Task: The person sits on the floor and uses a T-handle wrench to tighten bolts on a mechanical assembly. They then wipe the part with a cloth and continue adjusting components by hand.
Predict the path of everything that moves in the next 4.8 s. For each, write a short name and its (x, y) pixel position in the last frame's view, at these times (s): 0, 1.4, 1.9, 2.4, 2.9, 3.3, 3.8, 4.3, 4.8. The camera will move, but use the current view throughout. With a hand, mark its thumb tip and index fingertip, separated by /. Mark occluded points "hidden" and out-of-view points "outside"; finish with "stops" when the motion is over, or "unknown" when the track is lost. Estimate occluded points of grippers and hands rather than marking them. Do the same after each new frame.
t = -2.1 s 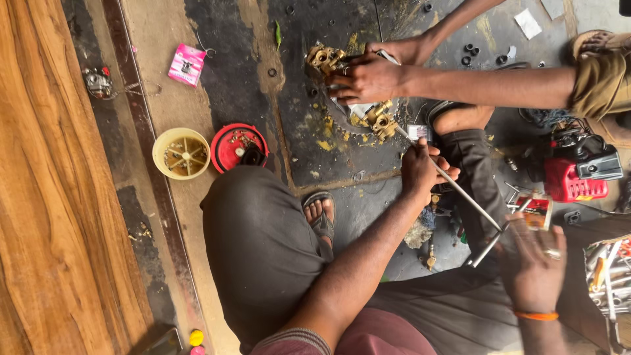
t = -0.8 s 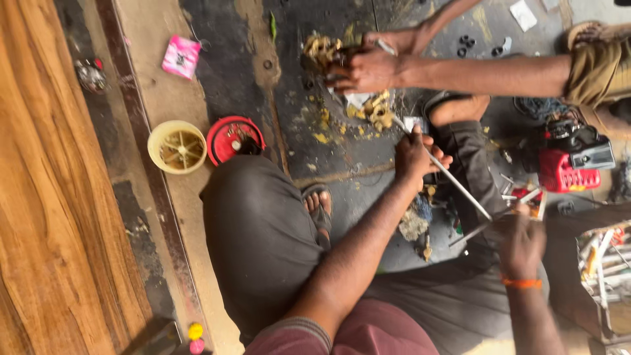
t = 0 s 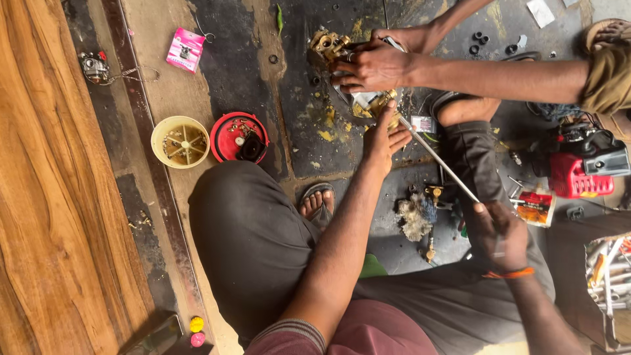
metal T-handle wrench: (450, 173) (436, 199) (425, 187) (447, 192) (450, 187) (447, 182) (450, 184) (436, 208) (432, 214)
left hand: (389, 108)/(399, 121) (400, 138)/(418, 145) (404, 138)/(417, 155) (426, 136)/(433, 141) (416, 130)/(427, 134) (420, 130)/(433, 138) (419, 129)/(431, 138) (420, 160)/(418, 168) (413, 164)/(409, 176)
right hand: (480, 209)/(481, 216) (452, 229)/(458, 234) (461, 223)/(458, 240) (460, 232)/(468, 234) (459, 219)/(475, 218) (471, 208)/(466, 228) (471, 203)/(473, 223) (442, 248)/(450, 248) (442, 248)/(451, 250)

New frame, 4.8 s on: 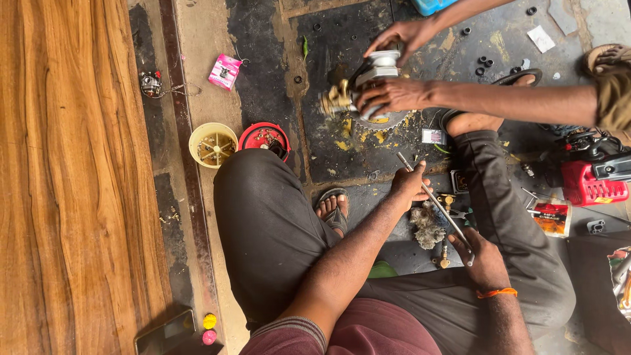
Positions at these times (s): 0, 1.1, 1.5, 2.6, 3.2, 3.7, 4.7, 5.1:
metal T-handle wrench: (441, 208) (435, 221) (439, 222) (440, 213) (445, 217) (438, 213) (460, 184) (476, 181)
left hand: (423, 163)/(420, 175) (419, 161)/(426, 170) (431, 162)/(433, 171) (428, 159)/(438, 165) (433, 159)/(440, 166) (425, 155)/(433, 161) (363, 65)/(363, 69) (433, 139)/(443, 154)
right hand: (450, 238)/(460, 241) (439, 261)/(454, 263) (437, 264)/(454, 267) (442, 256)/(455, 257) (445, 259)/(455, 267) (441, 251)/(452, 246) (467, 225)/(475, 214) (510, 206)/(496, 215)

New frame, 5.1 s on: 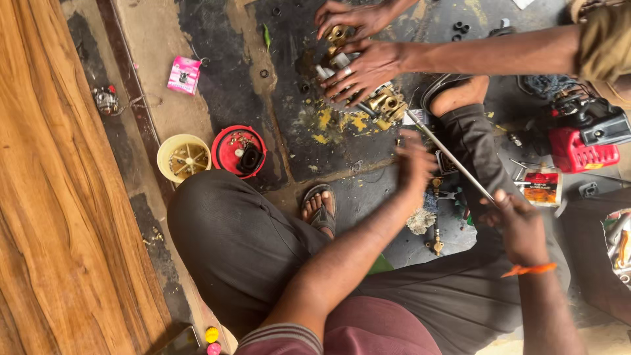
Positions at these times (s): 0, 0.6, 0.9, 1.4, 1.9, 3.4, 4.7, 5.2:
metal T-handle wrench: (463, 172) (463, 177) (463, 177) (467, 182) (468, 179) (474, 184) (469, 187) (466, 182)
left hand: (415, 133)/(427, 145) (451, 143)/(458, 160) (445, 140)/(451, 158) (440, 135)/(448, 154) (437, 130)/(449, 151) (431, 125)/(441, 143) stops
right hand: (500, 196)/(487, 205) (498, 252)/(480, 248) (493, 244)/(473, 223) (508, 255)/(488, 230) (521, 204)/(489, 213) (508, 234)/(501, 230) (515, 226)/(505, 227) (496, 227)/(484, 231)

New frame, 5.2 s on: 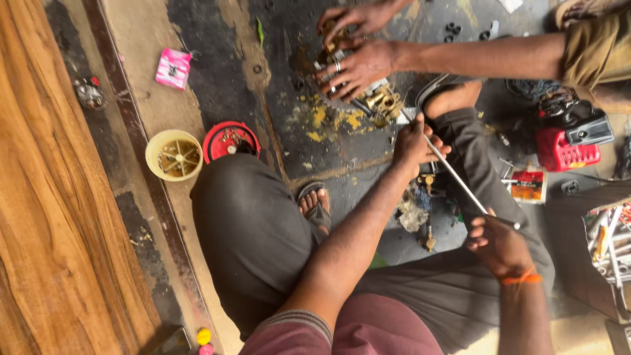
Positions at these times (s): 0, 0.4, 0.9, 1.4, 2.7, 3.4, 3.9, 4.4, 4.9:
metal T-handle wrench: (456, 177) (456, 184) (445, 192) (434, 192) stops
left hand: (420, 117)/(429, 135) (420, 118)/(430, 138) (407, 125)/(422, 142) (429, 164)/(441, 180) (420, 145)/(432, 164) (419, 141)/(430, 160) (414, 138)/(426, 158) (414, 138)/(427, 160) (411, 137)/(423, 156)
right hand: (484, 221)/(471, 226) (494, 215)/(479, 221) (469, 236)/(473, 228) (468, 232)/(446, 241) (474, 235)/(476, 235) (469, 230)/(446, 236) (474, 232)/(473, 226) (467, 243)/(467, 223) (473, 234)/(478, 228)

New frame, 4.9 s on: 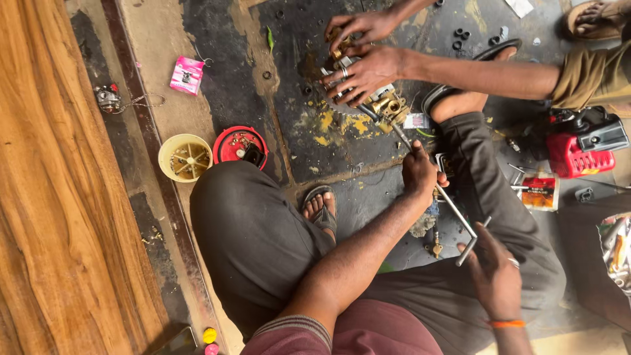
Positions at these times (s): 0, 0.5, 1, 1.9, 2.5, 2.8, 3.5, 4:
left hand: (416, 139)/(429, 158) (415, 140)/(426, 161) (417, 136)/(428, 157) (412, 135)/(425, 155) (412, 134)/(423, 152) (412, 131)/(423, 151) (411, 129)/(423, 148) (411, 130)/(421, 142)
right hand: (478, 236)/(484, 230) (485, 232)/(461, 238) (478, 232)/(452, 243) (473, 241)/(478, 230) (481, 243)/(473, 245) (474, 229)/(453, 238) (482, 241)/(475, 238) (480, 231)/(462, 231)

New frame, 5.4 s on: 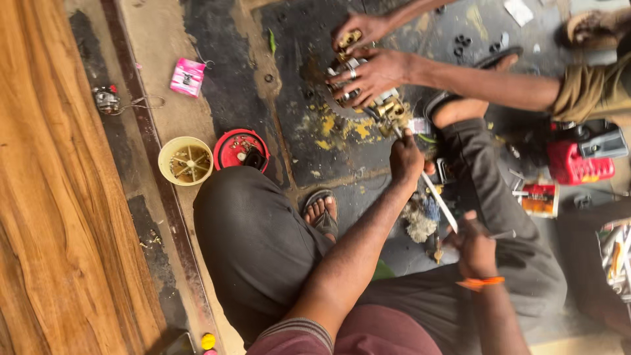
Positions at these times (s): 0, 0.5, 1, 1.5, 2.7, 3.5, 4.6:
metal T-handle wrench: (436, 195) (454, 192) (447, 185) (451, 188) (443, 190) (450, 185) (449, 180)
left hand: (406, 123)/(418, 143) (425, 130)/(433, 140) (418, 123)/(431, 129) (418, 126)/(433, 139) (418, 125)/(432, 140) (388, 98)/(392, 101) (391, 104)/(394, 104)
right hand: (464, 212)/(455, 216) (471, 224)/(467, 215) (466, 220)/(469, 203) (495, 243)/(526, 223) (492, 220)/(481, 226) (462, 208)/(471, 213) (476, 202)/(465, 206)

